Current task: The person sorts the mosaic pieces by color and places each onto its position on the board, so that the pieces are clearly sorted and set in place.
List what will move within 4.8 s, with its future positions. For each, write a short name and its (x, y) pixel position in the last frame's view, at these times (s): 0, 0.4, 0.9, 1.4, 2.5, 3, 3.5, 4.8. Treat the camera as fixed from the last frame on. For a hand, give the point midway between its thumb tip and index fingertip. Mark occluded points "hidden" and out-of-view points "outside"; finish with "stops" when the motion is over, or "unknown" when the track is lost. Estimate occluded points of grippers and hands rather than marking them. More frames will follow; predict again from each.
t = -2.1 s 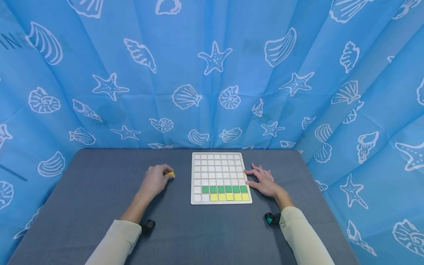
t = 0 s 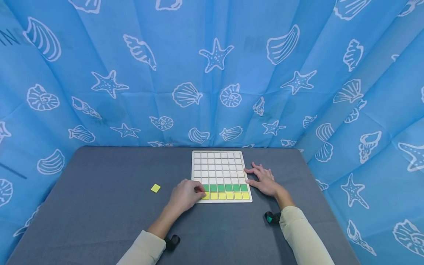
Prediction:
yellow square mosaic tile: (156, 188) (156, 188) (156, 188) (156, 188) (156, 188) (156, 188) (156, 188) (161, 175)
left hand: (209, 195) (210, 198) (212, 190) (206, 179) (173, 175) (164, 180) (160, 190) (162, 174)

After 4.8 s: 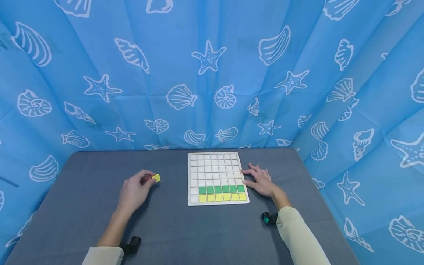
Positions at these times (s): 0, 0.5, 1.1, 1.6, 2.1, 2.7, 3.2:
yellow square mosaic tile: (156, 178) (171, 175) (184, 181) (194, 195) (194, 197) stops
left hand: (158, 177) (174, 175) (188, 180) (198, 193) (199, 195) (199, 201) unknown

